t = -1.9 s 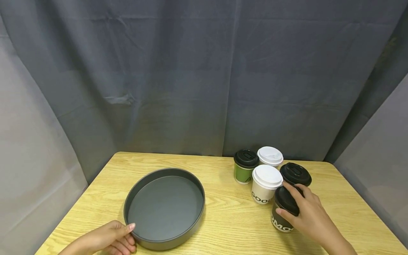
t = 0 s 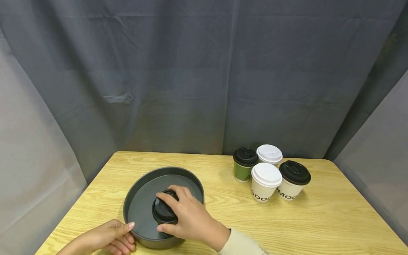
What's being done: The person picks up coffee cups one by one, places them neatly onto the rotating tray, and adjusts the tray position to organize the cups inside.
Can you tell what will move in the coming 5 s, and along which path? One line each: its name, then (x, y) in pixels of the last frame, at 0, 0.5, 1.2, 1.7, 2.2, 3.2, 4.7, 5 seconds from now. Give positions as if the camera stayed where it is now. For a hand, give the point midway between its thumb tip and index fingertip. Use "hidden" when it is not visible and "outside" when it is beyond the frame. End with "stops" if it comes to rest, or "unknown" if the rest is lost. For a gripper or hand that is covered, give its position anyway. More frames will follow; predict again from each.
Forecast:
black cup with black lid: (168, 211) (166, 213) (168, 213) (168, 213) (168, 213) (144, 214) (143, 214) (141, 212)
left hand: (142, 231) (142, 230) (141, 230) (144, 233) (148, 236) (135, 211) (152, 242) (147, 238)
right hand: (163, 208) (161, 213) (172, 199) (206, 188) (206, 195) (195, 230) unknown

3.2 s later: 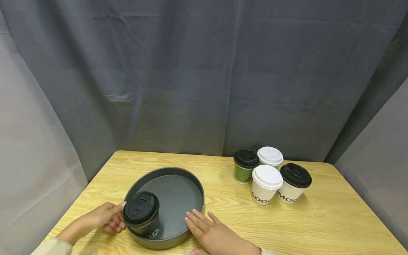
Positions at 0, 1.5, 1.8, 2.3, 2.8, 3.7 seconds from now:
black cup with black lid: (143, 215) (143, 214) (140, 212) (136, 207) stops
left hand: (134, 211) (150, 243) (146, 239) (139, 231) (145, 237) (144, 236)

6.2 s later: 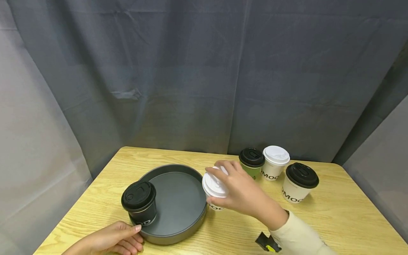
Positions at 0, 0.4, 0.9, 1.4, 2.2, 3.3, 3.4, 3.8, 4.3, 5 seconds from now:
black cup with black lid: (140, 203) (140, 203) (140, 203) (140, 203) (140, 203) (140, 203) (140, 203) (140, 203) (140, 204) (138, 192)
white cup with white lid: (217, 188) (195, 194) (176, 204) (170, 210) (170, 210) (172, 209) (172, 209) (172, 209) (171, 210) (158, 211)
left hand: (148, 232) (149, 233) (148, 233) (148, 233) (149, 234) (151, 236) (152, 236) (154, 237) (154, 236) (143, 223)
right hand: (212, 183) (190, 190) (171, 200) (165, 207) (164, 209) (195, 182) (201, 182) (209, 191) (209, 196) (207, 217)

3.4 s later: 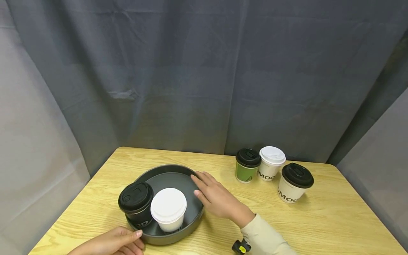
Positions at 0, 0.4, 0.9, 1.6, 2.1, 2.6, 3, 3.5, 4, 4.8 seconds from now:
black cup with black lid: (137, 205) (137, 205) (137, 204) (135, 192) (138, 183) (138, 183) (138, 183) (139, 182) (146, 176) (148, 175)
white cup with white lid: (169, 210) (169, 210) (168, 210) (155, 211) (147, 210) (146, 210) (146, 210) (145, 210) (139, 203) (139, 201)
left hand: (149, 236) (151, 237) (151, 236) (140, 224) (135, 214) (138, 225) (151, 238) (151, 238) (142, 228) (144, 231)
right hand: (198, 182) (206, 191) (206, 196) (204, 217) (199, 231) (207, 213) unknown

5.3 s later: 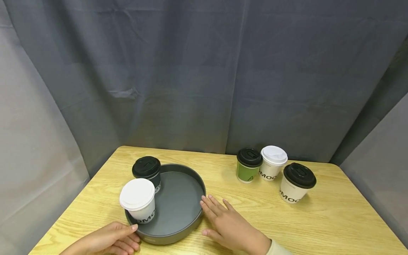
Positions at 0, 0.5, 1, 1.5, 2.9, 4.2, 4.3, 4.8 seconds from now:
white cup with black lid: (296, 183) (296, 183) (295, 182) (295, 183) (190, 194) (167, 209) stops
right hand: (207, 214) (240, 179) (290, 166) (293, 168) (187, 185) (163, 204) stops

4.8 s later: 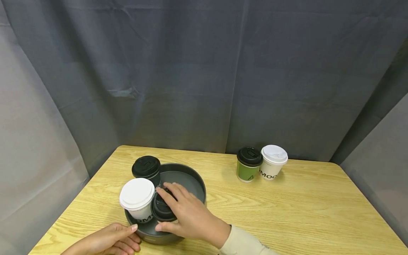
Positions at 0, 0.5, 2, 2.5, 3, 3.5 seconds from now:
black cup with black lid: (147, 174) (147, 174) (154, 170) (163, 168) stops
white cup with white lid: (139, 200) (139, 200) (137, 193) (140, 182) stops
white cup with black lid: (168, 209) (169, 209) (160, 211) (149, 210) stops
left hand: (146, 232) (146, 232) (146, 230) (139, 219) (139, 225) (153, 239)
right hand: (163, 204) (183, 186) (205, 210) (198, 228) (200, 219) (206, 206)

